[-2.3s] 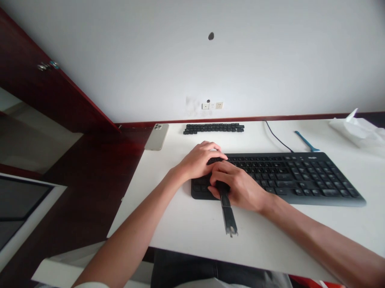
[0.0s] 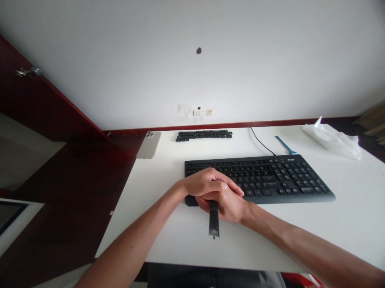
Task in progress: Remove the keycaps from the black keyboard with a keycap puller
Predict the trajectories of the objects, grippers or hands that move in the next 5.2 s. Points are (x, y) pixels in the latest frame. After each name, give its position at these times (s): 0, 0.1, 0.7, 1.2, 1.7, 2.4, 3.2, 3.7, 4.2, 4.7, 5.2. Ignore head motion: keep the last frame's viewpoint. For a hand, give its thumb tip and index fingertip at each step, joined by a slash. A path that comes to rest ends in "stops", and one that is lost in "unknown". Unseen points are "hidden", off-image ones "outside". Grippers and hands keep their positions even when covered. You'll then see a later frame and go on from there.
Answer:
black keycap puller: (214, 218) (214, 218) (220, 210) (221, 216) (225, 209) (230, 200) (248, 165) stops
small black keycap: hidden hidden hidden hidden hidden hidden (209, 179) (180, 151) (182, 153) (183, 152) (189, 149)
left hand: (229, 187)/(244, 199) (228, 187)/(244, 199) (205, 173)/(223, 174) (218, 197)/(227, 174) (219, 191)/(232, 178) (217, 186)/(229, 172) (212, 187)/(212, 179) (182, 153)/(181, 151) (175, 151)/(180, 148) (181, 154)/(182, 154) (188, 151)/(191, 150)
right hand: (206, 203)/(199, 208) (206, 203)/(200, 209) (202, 194)/(219, 204) (201, 196)/(212, 208) (204, 191)/(214, 204) (208, 183)/(216, 197) (226, 154)/(234, 170) (225, 155)/(237, 170) stops

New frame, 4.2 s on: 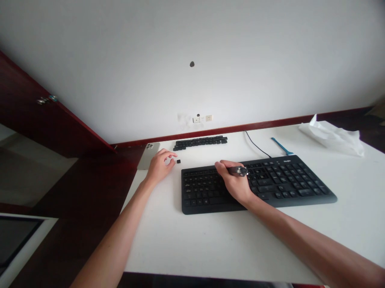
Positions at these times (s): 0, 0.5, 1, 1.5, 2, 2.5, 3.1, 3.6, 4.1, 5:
black keycap puller: (237, 170) (236, 171) (236, 169) (237, 171) (236, 173) (237, 169) (234, 165) (231, 163) (228, 162) (217, 172)
small black keycap: (179, 162) (179, 161) (185, 157) (184, 150) (183, 149) (183, 148) (187, 148) stops
left hand: (173, 160)/(177, 158) (178, 163)/(179, 163) (185, 159)/(188, 158) (187, 149)/(189, 150) (186, 149)/(188, 149) (187, 146)/(190, 145) (206, 187)/(210, 186) (211, 196)/(211, 190) (208, 192)/(210, 193) (207, 191)/(204, 192)
right hand: (217, 162)/(230, 175) (217, 162)/(231, 175) (218, 161)/(231, 175) (217, 162)/(231, 175) (215, 163)/(229, 177) (216, 161)/(227, 176) (216, 159)/(223, 177) (210, 161)/(218, 177) (208, 162)/(220, 176) (201, 175)/(210, 180)

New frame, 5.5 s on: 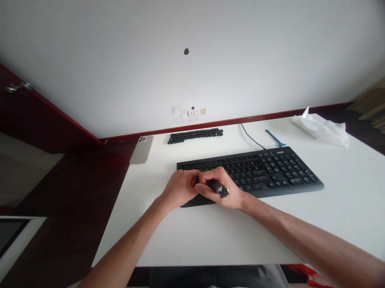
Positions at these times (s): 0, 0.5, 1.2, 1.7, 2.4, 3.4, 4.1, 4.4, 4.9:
black keycap puller: (217, 187) (208, 217) (219, 208) (216, 202) (218, 202) (230, 165) (232, 161) stops
small black keycap: hidden hidden hidden hidden hidden hidden (210, 179) (183, 150) (181, 151)
left hand: (200, 185)/(197, 190) (198, 182)/(203, 180) (218, 192)/(232, 173) (218, 191)/(233, 174) (217, 189)/(231, 174) (219, 194)/(226, 169) (210, 179)/(210, 178) (182, 153)/(184, 153) (179, 152)/(181, 153)
right hand: (196, 185)/(211, 192) (193, 199)/(203, 210) (197, 192)/(211, 204) (198, 187)/(209, 199) (198, 186)/(210, 199) (216, 156)/(229, 167) (219, 152)/(232, 163) stops

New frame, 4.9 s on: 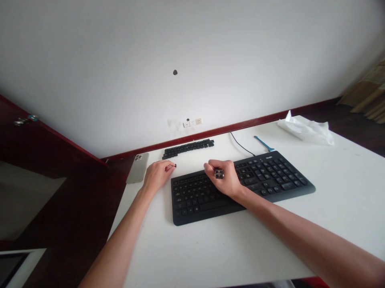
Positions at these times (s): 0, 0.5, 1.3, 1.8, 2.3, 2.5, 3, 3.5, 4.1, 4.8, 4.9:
black keycap puller: (218, 174) (218, 174) (217, 175) (217, 173) (225, 163) (224, 159) (221, 160) (216, 172) (223, 191) (216, 212) (217, 212)
small black keycap: (175, 166) (181, 156) stops
left hand: (173, 168)/(175, 167) (181, 156)/(182, 157) (179, 156)/(179, 151) (192, 168)/(195, 169) (197, 180)/(199, 186) (199, 183)/(199, 193) (202, 188)/(202, 196) (196, 183)/(191, 195) (202, 191)/(208, 185) (216, 200)/(229, 185) (216, 201)/(229, 185)
right hand: (206, 165)/(220, 176) (206, 166)/(219, 176) (205, 167)/(219, 176) (206, 166)/(218, 175) (207, 162)/(216, 172) (208, 159)/(219, 169) (205, 161)/(217, 171) (198, 175)/(212, 185) (201, 185)/(214, 199) (197, 200)/(211, 212) (197, 199)/(211, 212)

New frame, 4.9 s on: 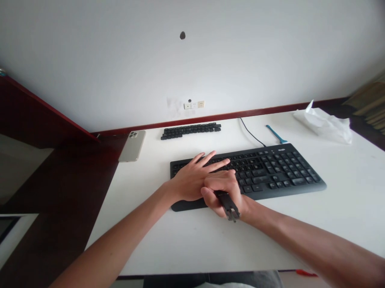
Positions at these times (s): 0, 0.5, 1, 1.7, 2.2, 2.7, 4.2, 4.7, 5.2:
black keycap puller: (227, 205) (251, 223) (236, 174) (236, 162) (233, 162) (229, 162) (226, 162) stops
small black keycap: hidden hidden hidden (192, 156) (178, 151) (178, 150) (181, 137) (179, 135) (176, 137)
left hand: (220, 189)/(236, 174) (221, 184)/(233, 174) (222, 188)/(225, 172) (192, 154)/(190, 157) (178, 147)/(176, 151) (179, 152)/(178, 152) (181, 137)/(184, 138) (180, 138)/(183, 132) (176, 139)/(179, 137)
right hand: (204, 188)/(219, 203) (217, 188)/(235, 208) (219, 159)/(236, 173) (221, 151)/(236, 164) (218, 152)/(234, 164) (217, 153)/(232, 166) (216, 154)/(229, 165) stops

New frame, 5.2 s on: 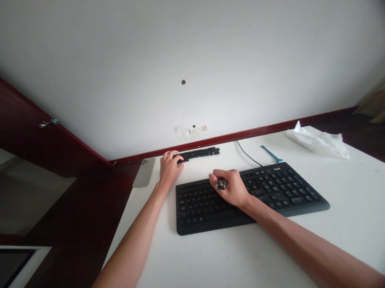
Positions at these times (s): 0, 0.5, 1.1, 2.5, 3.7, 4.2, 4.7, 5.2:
black keycap puller: (221, 184) (222, 183) (224, 182) (240, 162) (224, 173) (224, 189) (221, 185) (236, 224)
left hand: (181, 163)/(183, 161) (169, 157)/(169, 150) (160, 150)/(167, 145) (168, 163)/(172, 159) (196, 170)/(201, 184) (214, 196)/(219, 191) (233, 218)/(232, 193) (226, 207)/(236, 189)
right hand: (212, 177)/(224, 186) (211, 177)/(224, 186) (212, 174)/(225, 183) (222, 158)/(232, 171) (207, 174)/(223, 186) (209, 181)/(219, 200) (203, 186)/(214, 197) (211, 205)/(225, 222)

